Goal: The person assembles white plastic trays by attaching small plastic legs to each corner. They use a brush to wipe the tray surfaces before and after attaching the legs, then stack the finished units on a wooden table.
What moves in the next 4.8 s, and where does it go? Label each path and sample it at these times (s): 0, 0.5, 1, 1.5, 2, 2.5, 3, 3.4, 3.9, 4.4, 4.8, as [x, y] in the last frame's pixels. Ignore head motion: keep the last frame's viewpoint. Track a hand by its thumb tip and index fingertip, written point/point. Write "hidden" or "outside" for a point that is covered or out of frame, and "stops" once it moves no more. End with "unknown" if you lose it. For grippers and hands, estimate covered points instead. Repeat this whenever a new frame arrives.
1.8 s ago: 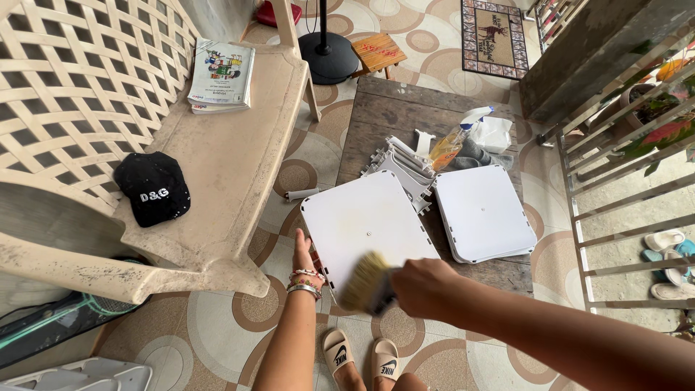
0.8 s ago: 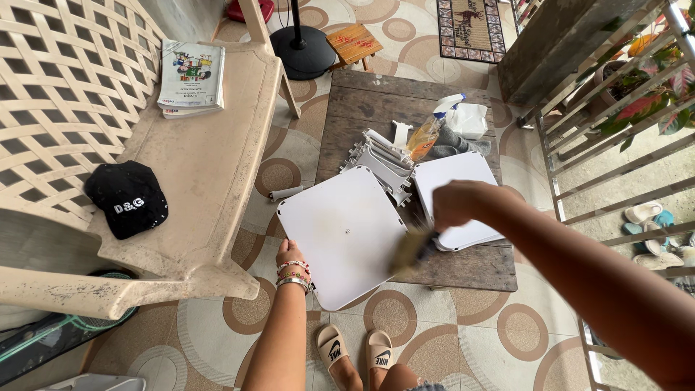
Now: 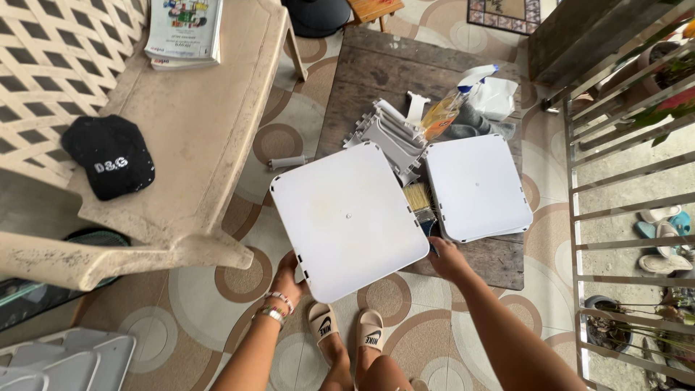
paintbrush with blue and yellow handle: [426, 219] [427, 245] stops
white square plastic tray: [349, 217] [348, 197] [346, 184] [366, 167] [375, 166] [393, 173] [419, 175] [422, 174] [422, 170] [419, 171] [384, 143]
white square plastic tray: hidden [292, 242] [256, 230] [286, 211] [298, 209] [300, 198] [335, 211] [359, 241] [365, 226] [370, 232] [344, 216]
white plastic rack leg: hidden [273, 173] [276, 138] [298, 130] [303, 130] [322, 119] [347, 132] [369, 142] [369, 155] [380, 183] [301, 128]
white plastic rack leg: hidden hidden [281, 176] [313, 166] [324, 161] [328, 152] [366, 158] [386, 207] [386, 192] [339, 140] [332, 148]
white plastic rack leg: hidden [329, 234] [310, 240] [349, 207] [360, 199] [366, 204] [390, 212] [415, 240] [425, 231] [430, 252] [382, 246]
left hand: [307, 276]/[299, 250] [338, 251]/[325, 238] [351, 240]/[340, 227] [374, 214]/[363, 205] [381, 208]/[369, 199] [386, 214]/[374, 204] [408, 229]/[389, 191] [367, 164]/[358, 152] [372, 172]/[358, 162] [392, 203]/[368, 177] [317, 143]/[291, 131]
right hand: [428, 252]/[428, 236] [382, 244]/[388, 201] [377, 237]/[340, 182] [397, 209]/[367, 157] [409, 209]/[381, 158] [386, 158]/[390, 152] [404, 170]/[409, 156] [412, 174]/[404, 147] [394, 154]/[382, 147] [408, 140]/[398, 125] [422, 179]/[397, 149]

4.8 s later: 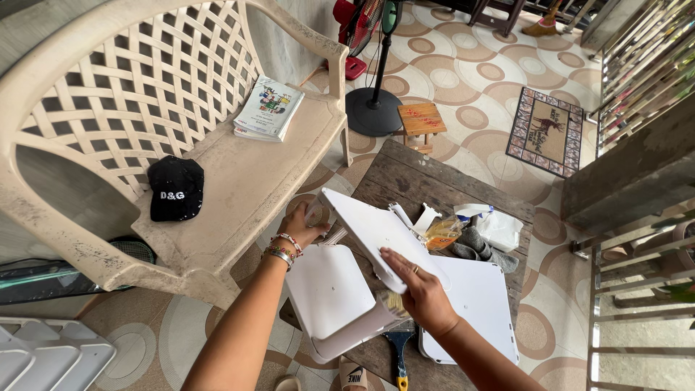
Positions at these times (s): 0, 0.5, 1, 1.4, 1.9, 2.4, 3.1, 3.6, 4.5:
white square plastic tray: [380, 239] [381, 273] [382, 288] [380, 292] [392, 309] [407, 294] [399, 305] [408, 314] [502, 311]
white square plastic tray: [331, 293] [325, 295] [324, 308] [320, 309] [331, 302] [334, 308] [324, 306] [326, 305] [338, 290]
white plastic rack leg: [316, 212] [330, 241] [328, 267] [317, 268] [311, 320] hidden hidden hidden [315, 364]
white plastic rack leg: [337, 232] [324, 222] [346, 227] [344, 229] [349, 247] [337, 242] [328, 248] [332, 243] [308, 261]
white plastic rack leg: [356, 331] [352, 347] [351, 361] [351, 367] [360, 385] [331, 360] hidden hidden [396, 344]
left hand: [328, 224]/[311, 208] [331, 251]/[327, 240] [320, 272]/[325, 259] [311, 275]/[314, 254] [318, 315]/[309, 312] [333, 293]/[329, 265] [347, 244]/[349, 270] [351, 246]/[348, 271] [307, 235]/[311, 260]
right hand: [401, 280]/[381, 250] [333, 274]/[338, 214] [338, 295]/[339, 256] [331, 300]/[330, 256] [382, 231]/[396, 234] [364, 217]/[367, 229] [359, 225]/[365, 241] [360, 227]/[362, 238] [560, 221]/[560, 238]

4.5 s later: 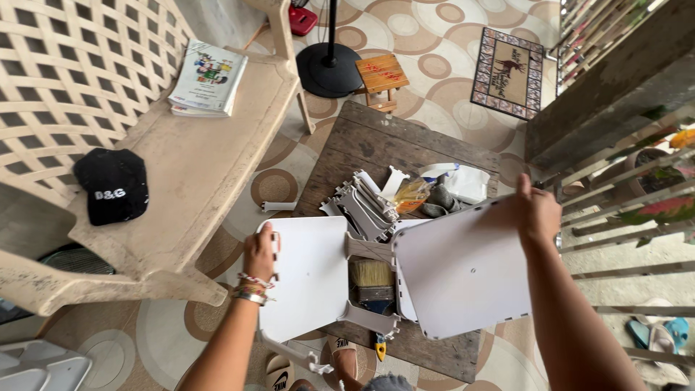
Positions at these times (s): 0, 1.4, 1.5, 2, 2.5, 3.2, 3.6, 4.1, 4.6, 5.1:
white square plastic tray: [472, 270] [440, 270] stops
white square plastic tray: [307, 275] [323, 243] [314, 235] [276, 246] [264, 248] [255, 243] [276, 258] [283, 242] [267, 250] [249, 267]
white plastic rack leg: [291, 353] [282, 322] [273, 318] [237, 355] [245, 360] [211, 352] [285, 290] [288, 297] [296, 257] [315, 228]
white plastic rack leg: [270, 250] [257, 259] [248, 267] [338, 233] [345, 221] [336, 225] stops
white plastic rack leg: [371, 319] [380, 319] [375, 303] [291, 301] [334, 302] [302, 255] [309, 232] [316, 208] [322, 187] [294, 179]
white plastic rack leg: [369, 250] [410, 257] [403, 249] [378, 228] [348, 202] [362, 220] [335, 201] [327, 230] [388, 272] [378, 239]
left hand: [265, 223]/[275, 248] [258, 211]/[257, 247] [251, 223]/[257, 254] [305, 206]/[290, 210] [240, 195]/[231, 210] [188, 306]/[224, 279] [297, 228]/[278, 198] [297, 245]/[299, 228] [276, 218]/[272, 215] [214, 260]/[210, 253]
right hand: [523, 174]/[524, 191] [373, 231]/[370, 237] [370, 218]/[364, 220] [330, 208]/[338, 219] [340, 218]/[350, 228] [342, 221]/[347, 219] [336, 222]/[346, 215] [320, 247]/[327, 229] [358, 245]/[373, 240] [362, 232]/[377, 212]

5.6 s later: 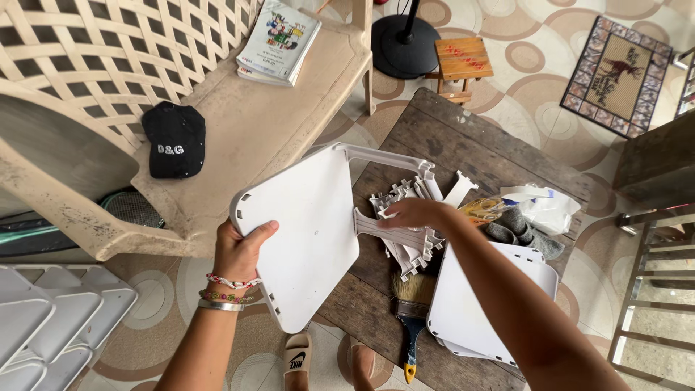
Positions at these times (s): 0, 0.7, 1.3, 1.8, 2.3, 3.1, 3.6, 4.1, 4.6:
paintbrush with blue and yellow handle: [412, 316] [412, 316] [412, 316] [412, 316] [412, 316] [408, 322] [393, 327] [376, 355] outside
white square plastic tray: [306, 234] [290, 240] [299, 265] [304, 271] [299, 254] [302, 287] [291, 308] [297, 336] [330, 347]
white plastic rack leg: [388, 159] [374, 165] [386, 202] [401, 222] [419, 255] [402, 235] stops
left hand: [272, 225]/[272, 223] [260, 226]/[260, 221] [261, 246]/[260, 247] [298, 255]/[294, 262] [296, 246]/[292, 252] [262, 273]/[261, 266] [231, 277]/[249, 276] [256, 321]/[256, 319] [279, 334]/[280, 340]
right hand: [383, 227]/[389, 214] [392, 234]/[393, 236] [415, 192]/[418, 195] [393, 224]/[397, 227] [402, 229]/[401, 231] [393, 342]/[397, 324] [371, 361]/[376, 350] [382, 349]/[385, 351] outside

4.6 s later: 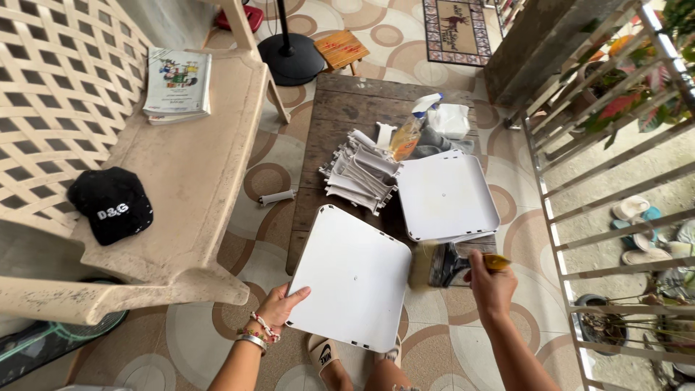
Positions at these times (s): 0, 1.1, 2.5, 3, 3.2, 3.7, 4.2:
paintbrush with blue and yellow handle: [454, 265] [597, 342] outside [679, 323] outside outside outside
white square plastic tray: [353, 279] [525, 306] [542, 319] [555, 341] [564, 320] [567, 303] [578, 304]
left hand: [308, 290]/[312, 298] [484, 294]/[481, 309] [520, 298]/[514, 299] [518, 300]/[517, 305] [525, 294]/[525, 295] [536, 281]/[535, 275] [542, 289]/[544, 277]
right hand: [473, 251]/[470, 260] [645, 349]/[632, 355] outside [674, 317]/[666, 297] outside outside outside

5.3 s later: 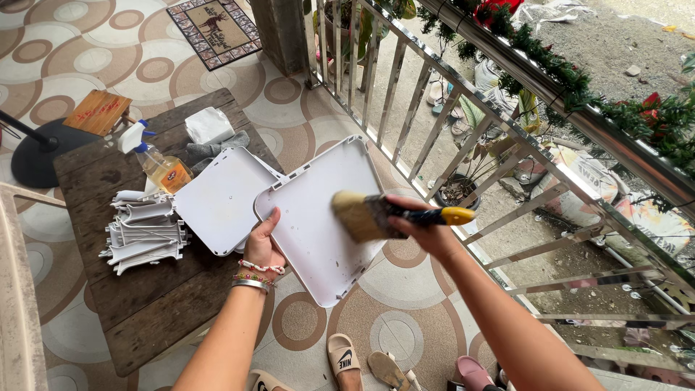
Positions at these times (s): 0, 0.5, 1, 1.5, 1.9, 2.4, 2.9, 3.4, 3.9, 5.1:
paintbrush with blue and yellow handle: [396, 216] [421, 213] [441, 197] [433, 222] [402, 234] [412, 224] [414, 214] [383, 198] [427, 209] [429, 215]
white square plastic tray: [324, 220] [332, 186] [351, 170] [343, 200] [336, 211] [340, 220] [334, 221] [373, 269] [350, 257] [356, 242]
left hand: [274, 209]/[290, 208] [280, 190]/[292, 182] [302, 180]/[308, 175] [303, 187]/[308, 183] [296, 187]/[302, 186] [299, 186]/[306, 186] [284, 193]/[294, 193] [328, 216]/[340, 219] [310, 219]/[316, 218] [277, 229]/[276, 235]
right hand: [389, 223]/[385, 198] [407, 220]/[410, 196] [430, 203]/[438, 179] [419, 221]/[420, 200] [401, 245]/[392, 226] [408, 238]/[394, 227] [408, 222]/[401, 210] [373, 196]/[376, 177] [413, 211]/[415, 194] [404, 217]/[405, 220]

